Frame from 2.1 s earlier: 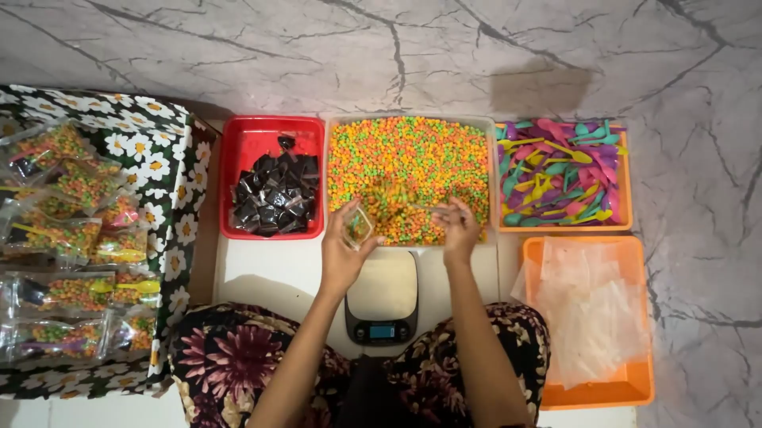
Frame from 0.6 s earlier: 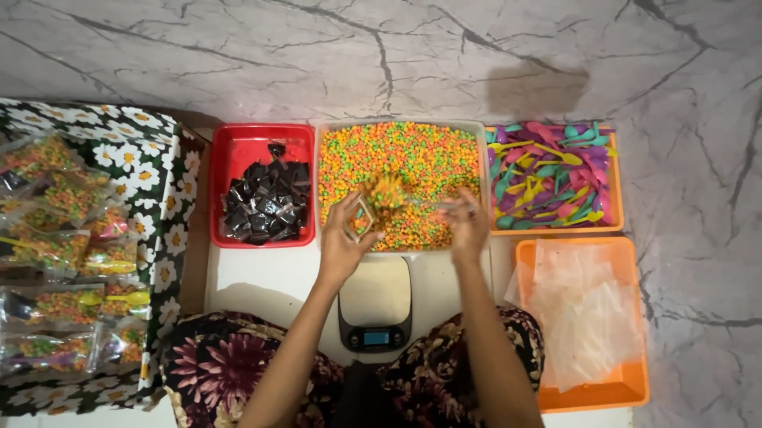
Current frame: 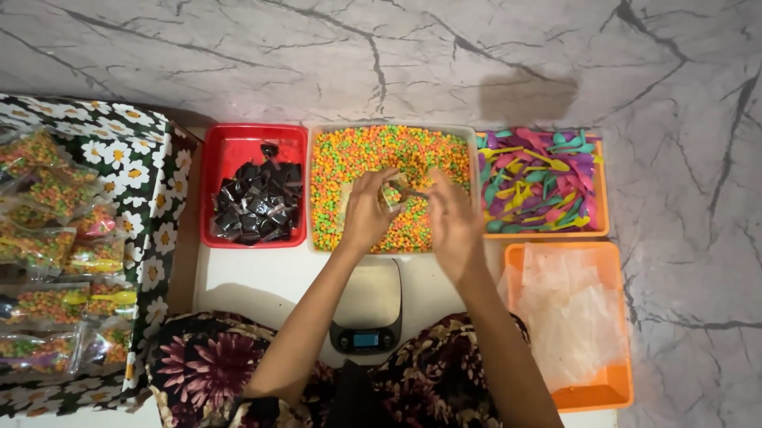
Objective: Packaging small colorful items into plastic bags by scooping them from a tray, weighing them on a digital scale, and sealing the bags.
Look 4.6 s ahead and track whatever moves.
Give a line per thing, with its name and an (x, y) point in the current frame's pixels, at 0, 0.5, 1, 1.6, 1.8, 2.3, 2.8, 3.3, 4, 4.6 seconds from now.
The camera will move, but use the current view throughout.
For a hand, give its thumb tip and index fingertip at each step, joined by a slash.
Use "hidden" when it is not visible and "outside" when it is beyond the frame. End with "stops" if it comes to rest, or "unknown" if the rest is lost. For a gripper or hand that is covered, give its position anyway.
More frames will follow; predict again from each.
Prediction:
metal spoon: (421, 195) (476, 190) (433, 219) (445, 187) (431, 192) (453, 194) (464, 229) (444, 230) stops
clear plastic bag: (383, 196) (372, 208) (341, 214) (370, 200) (391, 190) (372, 186) (358, 209) (358, 214) (375, 266) (379, 295)
left hand: (403, 206)/(395, 167) (376, 188)/(366, 156) (362, 214)/(344, 172) (385, 212)/(370, 171) (402, 204)/(392, 162) (400, 199)/(377, 154) (340, 172)/(350, 146) (374, 216)/(367, 189) (294, 261)/(292, 253) (286, 292)/(284, 290)
right hand: (437, 195)/(436, 164) (516, 218)/(524, 195) (453, 218)/(454, 208) (483, 178)/(492, 160) (449, 187)/(457, 157) (490, 221)/(499, 198) (484, 232)/(481, 222) (457, 232)/(497, 213) (417, 265)/(417, 259) (415, 296)/(418, 291)

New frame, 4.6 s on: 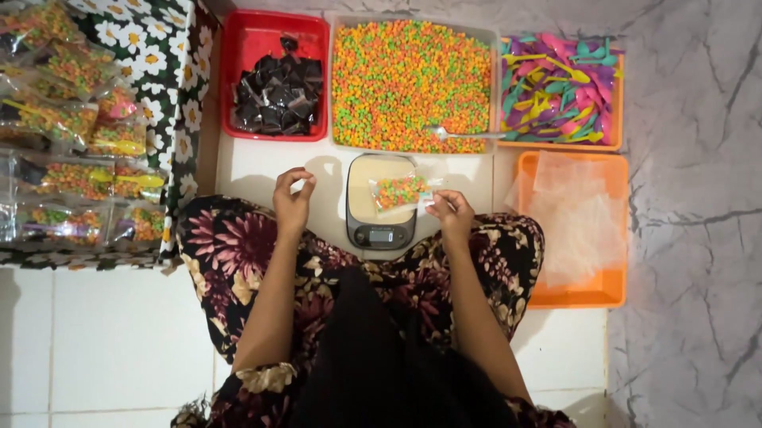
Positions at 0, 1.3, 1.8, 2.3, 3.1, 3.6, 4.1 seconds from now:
clear plastic bag: (401, 193) (395, 192) (395, 192) (392, 183) (344, 100) (340, 101) (359, 137)
small dark sachet: hidden hidden hidden hidden hidden (271, 86) (358, 127)
left hand: (313, 179)/(311, 177) (331, 197)/(325, 213) (331, 210)/(315, 173) (318, 177)/(313, 159) (306, 112)/(300, 100) (291, 87)/(286, 85) (348, 126)/(346, 121)
right hand: (436, 196)/(439, 192) (451, 188)/(455, 183) (434, 192)/(444, 185) (421, 191)/(424, 186) (361, 113)/(361, 107) (352, 111)/(349, 101) (366, 145)/(372, 140)

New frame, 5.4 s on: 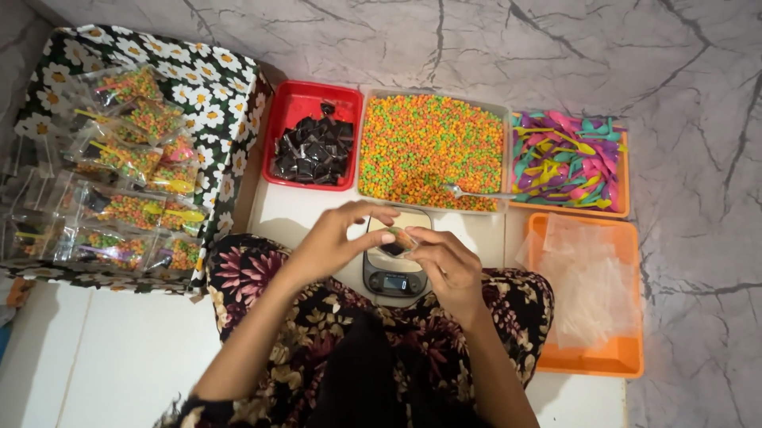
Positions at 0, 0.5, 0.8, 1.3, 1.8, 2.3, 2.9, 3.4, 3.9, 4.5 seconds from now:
clear plastic bag: (396, 243) (393, 250) (391, 256) (391, 267) (394, 269) (400, 273) (403, 285) (403, 278) (342, 236) (152, 215)
small dark sachet: (392, 246) (397, 248) (395, 250) (391, 267) (396, 268) (401, 269) (406, 279) (405, 274) (333, 227) (134, 215)
left hand: (390, 237)/(397, 216) (394, 254)/(395, 227) (393, 251)/(393, 228) (397, 257)/(398, 232) (405, 264)/(408, 237) (409, 256)/(407, 246) (413, 264)/(414, 251) (398, 256)/(405, 240) (289, 221)/(292, 211) (84, 221)/(82, 218)
right hand: (414, 251)/(410, 256) (405, 253)/(401, 232) (410, 253)/(400, 236) (412, 262)/(398, 252) (411, 265)/(399, 254) (423, 253)/(420, 246) (418, 263)/(428, 249) (416, 257)/(430, 241) (461, 253)/(462, 241) (454, 248)/(453, 240)

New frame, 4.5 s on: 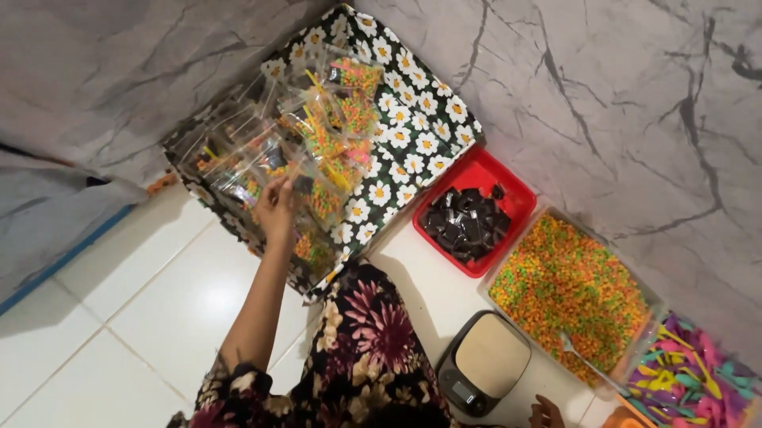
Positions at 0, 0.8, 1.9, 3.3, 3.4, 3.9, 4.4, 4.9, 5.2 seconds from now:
clear plastic bag: (312, 190) (392, 113) stops
small dark sachet: (302, 184) (384, 110) stops
left hand: (288, 185)/(286, 179) (406, 215)/(401, 217) (461, 337)/(462, 323) outside outside outside outside outside outside
right hand: (537, 405)/(539, 395) (531, 408)/(533, 399) outside outside outside outside outside outside outside

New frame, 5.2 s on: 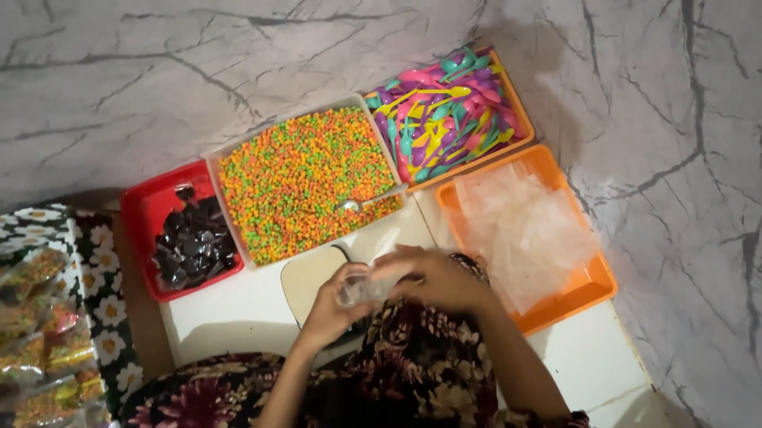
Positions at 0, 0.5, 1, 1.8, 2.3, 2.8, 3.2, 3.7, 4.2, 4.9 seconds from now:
metal spoon: (375, 199) (375, 199) (375, 199) (375, 199) (375, 199) (375, 199) (375, 199) (375, 195) (347, 207) (324, 172)
clear plastic bag: (362, 288) (345, 270) (359, 254) (372, 243) (343, 299) (298, 342) (284, 355) (276, 305) (260, 286) (278, 216)
yellow plastic spoon: hidden hidden hidden (439, 151) (358, 262) (285, 362) (278, 333) (271, 308) (265, 288) (273, 248)
left hand: (383, 309)/(372, 270) (367, 280)/(357, 251) (381, 269)/(370, 237) (398, 259)/(382, 226) (366, 306)/(349, 254) (323, 365)/(326, 313) (319, 363)/(316, 326) (300, 309)/(282, 285) (283, 289)/(258, 262) (302, 223)/(268, 193)
right hand: (394, 297)/(380, 279) (496, 136)/(498, 117) (454, 141)/(456, 138) (440, 173)/(436, 171) (390, 267)/(390, 267) (295, 354)/(295, 349) (295, 357)/(284, 368) (402, 191)/(403, 169) (357, 200)/(351, 195) (347, 141)/(344, 130)

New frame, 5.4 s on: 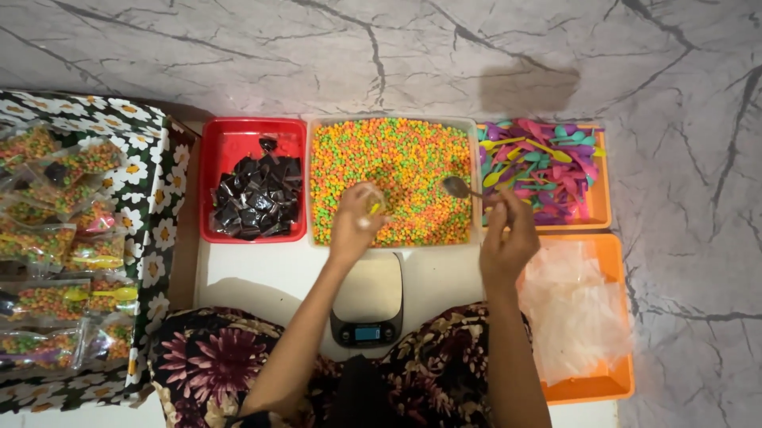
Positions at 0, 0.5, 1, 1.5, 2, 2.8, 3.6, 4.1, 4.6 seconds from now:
metal spoon: (476, 194) (423, 202) (447, 183) (481, 154) (430, 152) (463, 173) (443, 220) (463, 190) (469, 192)
clear plastic bag: (373, 206) (351, 231) (385, 197) (364, 205) (347, 222) (394, 191) (368, 209) (390, 199) (392, 194)
yellow plastic spoon: (375, 209) (353, 234) (361, 221) (369, 208) (352, 225) hidden (371, 211) hidden hidden
left hand: (391, 216)/(381, 191) (379, 243)/(351, 211) (401, 211)/(382, 175) (385, 216)/(363, 182) (377, 235)/(344, 192) (408, 205)/(393, 168) (392, 218)/(367, 186) (409, 218)/(391, 179) (415, 202)/(399, 173)
right hand: (500, 203)/(500, 187) (444, 200)/(444, 191) (490, 171)/(489, 154) (503, 169)/(496, 161) (448, 154)/(442, 148) (506, 156)/(507, 137) (466, 217)/(467, 210) (503, 180)/(504, 167) (491, 216)/(489, 200)

